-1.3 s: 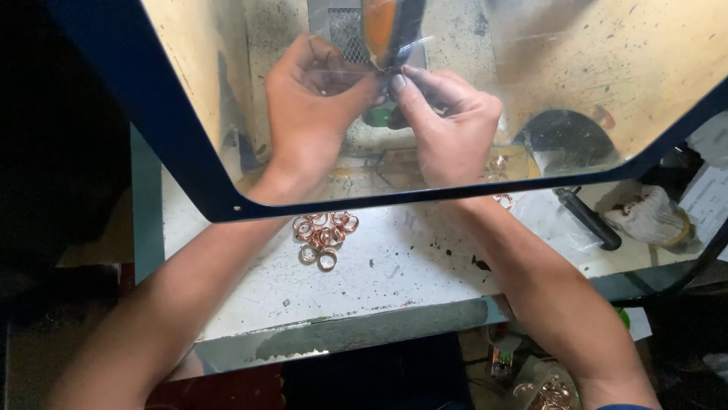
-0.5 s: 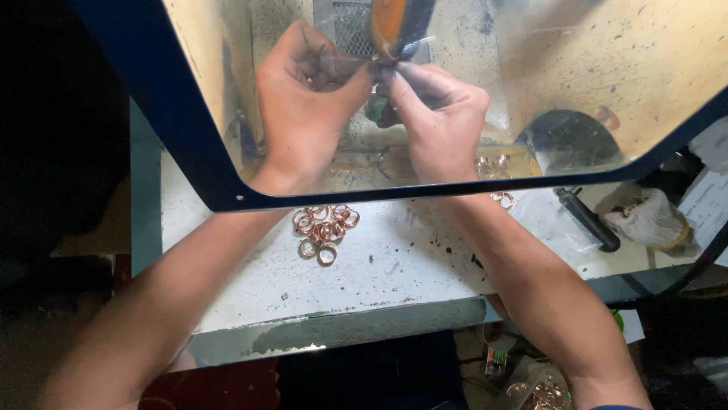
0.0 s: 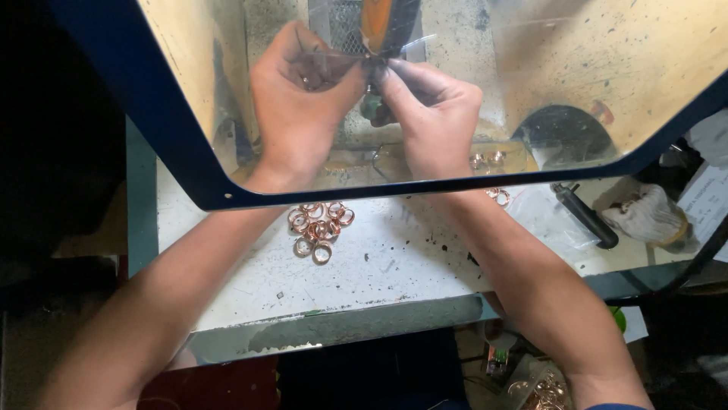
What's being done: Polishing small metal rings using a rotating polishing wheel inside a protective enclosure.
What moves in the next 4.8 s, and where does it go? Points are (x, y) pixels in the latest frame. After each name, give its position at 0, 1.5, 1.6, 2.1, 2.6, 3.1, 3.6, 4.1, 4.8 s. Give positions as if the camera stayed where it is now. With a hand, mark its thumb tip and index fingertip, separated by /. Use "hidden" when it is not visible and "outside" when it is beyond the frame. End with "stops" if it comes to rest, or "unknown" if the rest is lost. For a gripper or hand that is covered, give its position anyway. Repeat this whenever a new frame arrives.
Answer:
rose-gold metal ring: (374, 65) (376, 72) (375, 69) (338, 60) (344, 68) (342, 70) (341, 73) (376, 82) (369, 65)
green polishing compound bar: (377, 107) (377, 107) (377, 107) (376, 107) (379, 100) (391, 98) (395, 99) (392, 124) (392, 124)
left hand: (368, 61)/(333, 71) (377, 65)/(334, 58) (374, 68)/(334, 58) (331, 62)/(326, 34) (340, 70)/(338, 48) (336, 71)/(339, 52) (333, 72)/(341, 63) (365, 85)/(368, 71) (368, 67)/(322, 57)
right hand: (376, 71)/(374, 63) (382, 79)/(379, 75) (379, 78)/(378, 71) (373, 111)/(374, 93) (366, 89)/(372, 62) (377, 88)/(397, 53) (387, 108)/(381, 89) (372, 96)/(373, 81) (372, 73)/(370, 71)

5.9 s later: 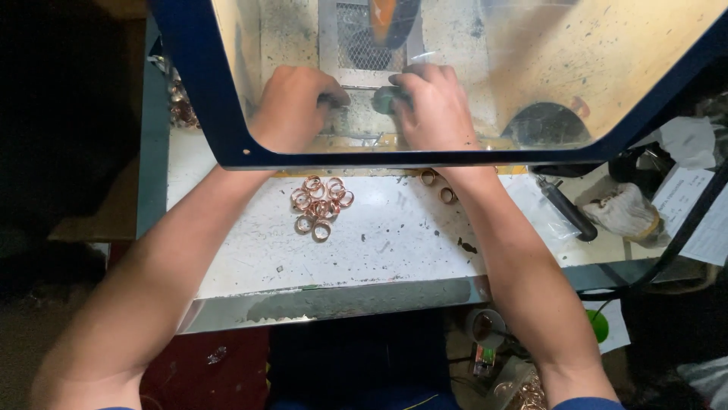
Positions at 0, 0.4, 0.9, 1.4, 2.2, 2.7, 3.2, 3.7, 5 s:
rose-gold metal ring: (353, 73) (347, 78) (352, 74) (358, 70) (386, 66) (379, 55) (374, 51) (382, 57) (384, 55)
green polishing compound bar: (390, 100) (380, 75) (389, 73) (399, 83) (392, 98) stops
left hand: (320, 98)/(349, 100) (333, 87)/(348, 81) (348, 81)/(352, 78) (357, 74)/(355, 55) (379, 72)/(373, 58) (380, 55)/(350, 39) (379, 56)/(348, 19) (384, 56)/(359, 25) (379, 61)/(348, 39)
right hand: (397, 102)/(394, 82) (371, 85)/(379, 59) (381, 76)/(388, 56) (398, 93)/(404, 75) (385, 72)/(389, 57) (382, 60)/(382, 54) (379, 56)/(377, 47) (383, 66)/(383, 57) (390, 60)/(386, 57)

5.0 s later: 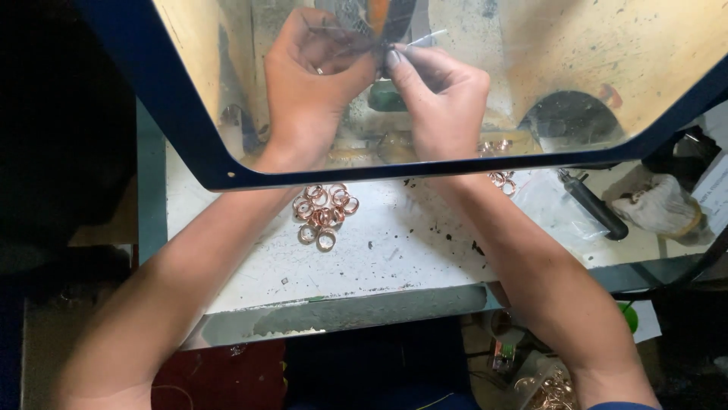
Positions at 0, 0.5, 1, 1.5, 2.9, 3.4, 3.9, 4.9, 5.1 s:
left hand: (376, 57)/(341, 35) (376, 55)/(334, 42) (382, 66)/(347, 32) (382, 55)/(337, 36) (376, 54)/(332, 42) (379, 60)/(340, 32) (381, 53)/(336, 34) (391, 66)/(330, 33) (385, 55)/(332, 33)
right hand: (388, 56)/(385, 52) (378, 52)/(376, 57) (394, 62)/(394, 50) (383, 57)/(382, 47) (381, 58)/(380, 51) (391, 61)/(395, 49) (386, 60)/(386, 52) (388, 73)/(402, 60) (387, 74)/(396, 57)

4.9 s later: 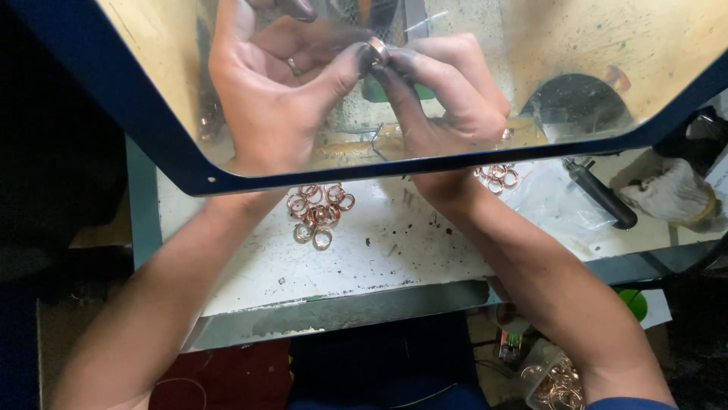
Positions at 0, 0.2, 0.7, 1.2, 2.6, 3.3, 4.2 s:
rose-gold metal ring: (378, 50) (378, 47) (374, 42) (374, 40) (373, 38) (370, 40) (369, 64)
left hand: (376, 57)/(308, 23) (371, 44)/(314, 22) (373, 42)/(341, 22) (372, 42)/(350, 0) (368, 45)/(357, 20) (350, 45)/(357, 25) (358, 80)/(360, 45)
right hand: (374, 64)/(388, 50) (374, 65)/(383, 46) (369, 61)/(376, 45) (372, 49)/(379, 46) (384, 40)/(373, 42) (382, 73)/(375, 36) (370, 82)/(378, 41)

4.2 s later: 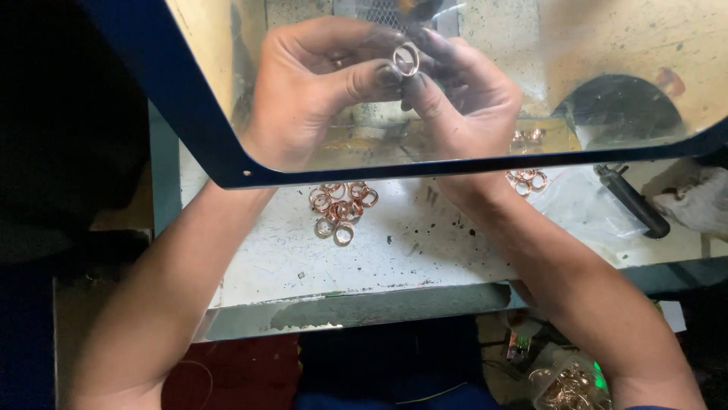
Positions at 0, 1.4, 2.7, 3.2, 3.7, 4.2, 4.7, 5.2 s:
rose-gold metal ring: (406, 59) hidden (368, 225) stops
rose-gold metal ring: (369, 198) (369, 198) (371, 187) (410, 71) (402, 34) (409, 33) (402, 30) (398, 40)
left hand: (397, 76)/(400, 40) (381, 39)/(369, 11) (379, 48)/(383, 41) (400, 77)/(407, 57) (390, 38)/(378, 16) (393, 30)/(385, 18) (386, 26)/(384, 4) (380, 54)/(368, 34)
right hand: (407, 78)/(417, 36) (409, 50)/(403, 69) (366, 184)/(373, 185) (419, 56)/(416, 66) (412, 68)/(407, 22) (411, 52)/(404, 25) (412, 46)/(405, 32) (403, 82)/(397, 47)

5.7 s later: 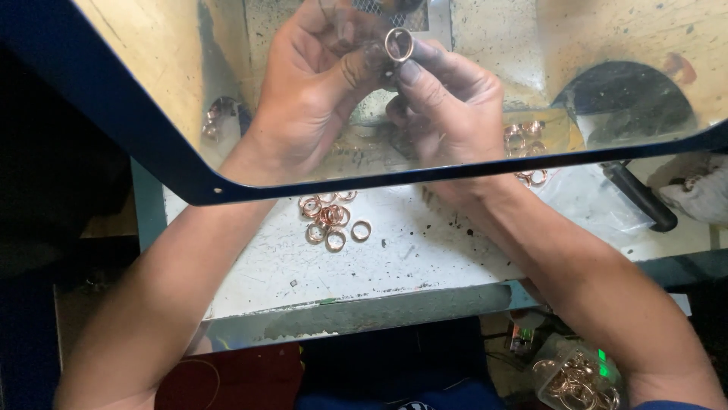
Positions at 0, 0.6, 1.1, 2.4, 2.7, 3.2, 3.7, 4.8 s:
rose-gold metal ring: (399, 44) (391, 31) (390, 63) (397, 33) (390, 36) (403, 61) (408, 88) (390, 42)
left hand: (386, 54)/(352, 44) (372, 23)/(355, 19) (368, 74)/outside (383, 29)/(402, 27) (374, 21)/(386, 12) (384, 84)/(396, 66) (380, 90)/(400, 77) (373, 28)/(380, 24)
right hand: (402, 70)/(405, 46) (404, 56)/(394, 15) (392, 85)/(401, 42) (411, 68)/(400, 22) (396, 64)/(382, 7) (409, 80)/(406, 53) (420, 87)/(415, 68) (399, 64)/(377, 12)

